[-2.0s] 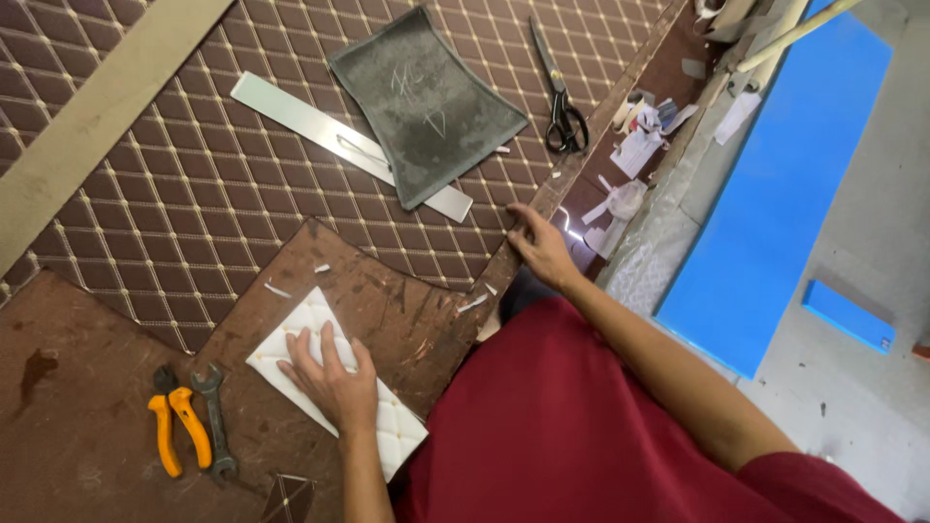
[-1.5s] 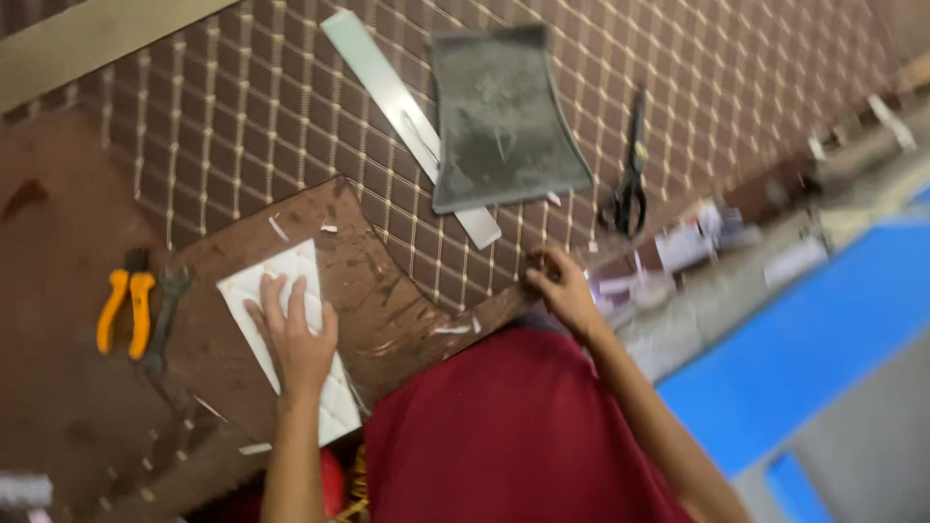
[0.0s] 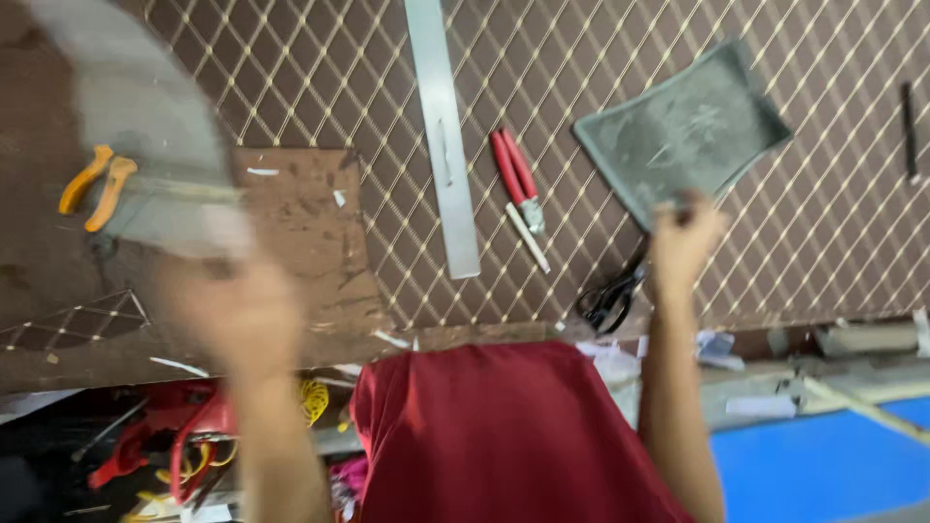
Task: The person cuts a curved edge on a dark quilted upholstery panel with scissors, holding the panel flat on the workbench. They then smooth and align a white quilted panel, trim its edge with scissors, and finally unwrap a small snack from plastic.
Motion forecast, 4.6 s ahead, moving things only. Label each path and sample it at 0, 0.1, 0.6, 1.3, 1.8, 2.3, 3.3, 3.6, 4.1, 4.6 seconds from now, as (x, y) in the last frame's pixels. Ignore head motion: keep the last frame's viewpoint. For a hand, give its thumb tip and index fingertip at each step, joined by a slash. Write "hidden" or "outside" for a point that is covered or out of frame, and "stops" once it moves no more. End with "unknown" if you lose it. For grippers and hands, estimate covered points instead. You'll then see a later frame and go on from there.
white quilted panel: (153, 138) (362, 160) (400, 215) (361, 188) (345, 176) (292, 164) (442, 213) (450, 211) (459, 208) (464, 207)
steel ruler: (443, 131) (443, 131) (443, 131) (443, 131) (443, 131) (485, 103) (604, 174) stops
left hand: (248, 251)/(240, 198) (338, 254)/(364, 194) (399, 294)/(416, 262) (352, 244)/(276, 242) (396, 227)/(330, 191) (353, 246)/(339, 179) (378, 256)/(355, 230) (395, 262)/(371, 236) (407, 263)/(391, 241) (411, 263)/(396, 236)
right hand: (663, 202)/(686, 186) (597, 202)/(604, 185) (494, 208)/(486, 196) (439, 164)/(454, 139) (465, 137)/(470, 139) (510, 129)/(514, 112) (525, 221)/(542, 194) (538, 207)/(554, 198) (527, 260)/(540, 229) (547, 240)/(550, 230)

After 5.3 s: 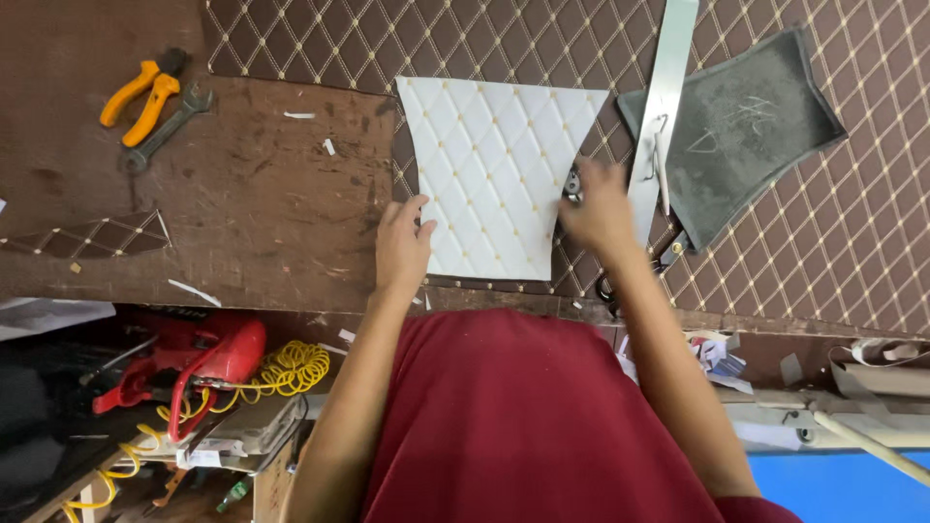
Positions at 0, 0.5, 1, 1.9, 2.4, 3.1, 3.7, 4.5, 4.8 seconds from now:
red-handled pliers: (573, 180) (575, 175) (590, 186) (547, 167) stops
left hand: (434, 224)/(425, 197) (437, 227)/(435, 190) (507, 215)/(505, 142) (449, 240)/(449, 183) (431, 278)/(417, 240) (427, 275)/(416, 238) (429, 229)/(417, 196) (439, 211)/(425, 176) (447, 223)/(439, 184)
right hand: (568, 204)/(597, 162) (563, 204)/(580, 168) (585, 229)/(598, 221) (549, 227)/(567, 207) (536, 272)/(560, 256) (536, 281)/(556, 263) (548, 262)/(562, 253) (558, 213)/(566, 218) (560, 227)/(570, 226)

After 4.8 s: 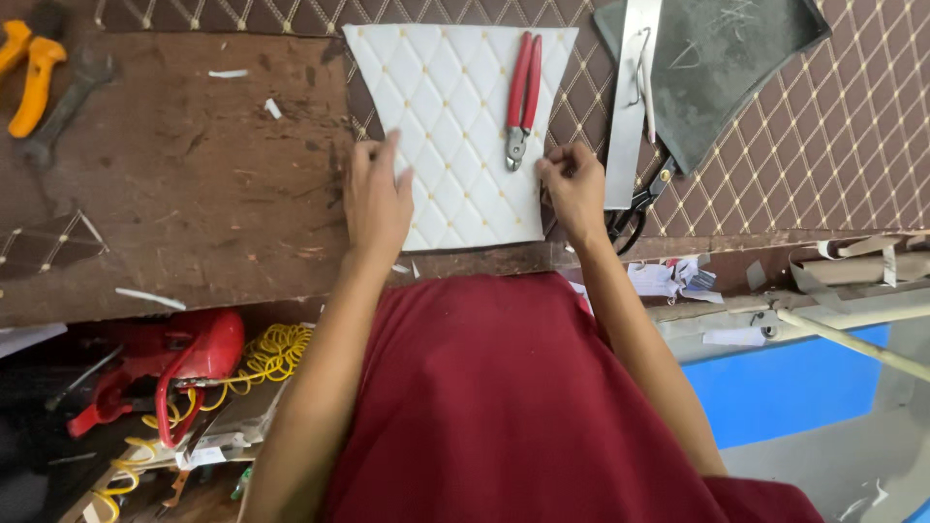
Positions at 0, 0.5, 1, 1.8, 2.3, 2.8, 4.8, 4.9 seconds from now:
white quilted panel: (465, 134) (456, 136) (444, 135) (456, 134) (459, 133) (500, 125) stops
yellow snack in clear plastic bag: hidden hidden hidden hidden hidden hidden (406, 118) (365, 114)
left hand: (418, 178)/(403, 135) (438, 249)/(450, 200) (416, 251)/(412, 179) (427, 266)/(436, 183) (421, 247)/(429, 182) (413, 243)/(417, 174) (435, 89)/(429, 56) (362, 129)/(354, 93)
right hand: (538, 166)/(548, 164) (524, 232)/(547, 217) (530, 210)/(544, 212) (531, 223)/(539, 214) (527, 241)/(532, 182) (507, 207)/(506, 159) (461, 228)/(455, 181) (530, 286)/(530, 252)

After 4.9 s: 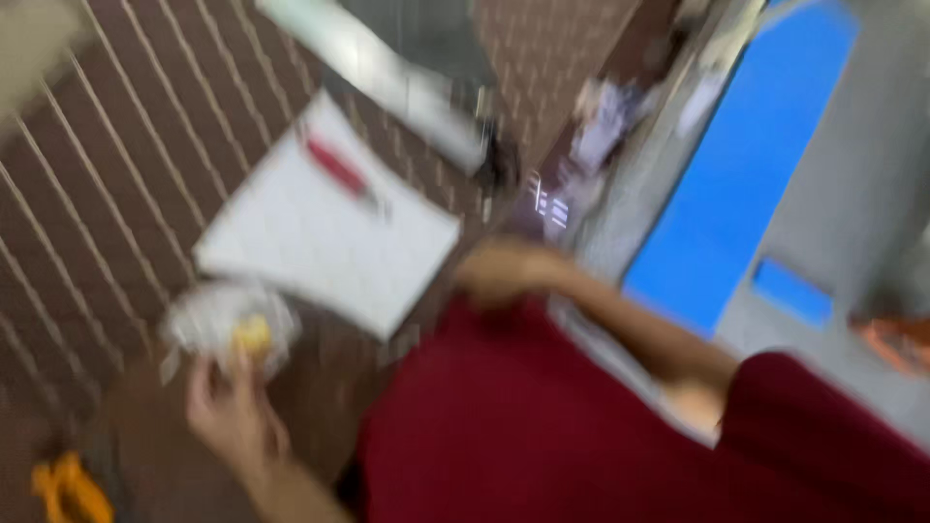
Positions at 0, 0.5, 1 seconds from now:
yellow snack in clear plastic bag: (235, 328) (338, 270) (386, 244)
left hand: (243, 340)/(216, 325) (346, 300)/(323, 282) (359, 264)/(375, 257)
right hand: (478, 283)/(454, 263) (471, 270)/(441, 256) (410, 267)/(384, 226)

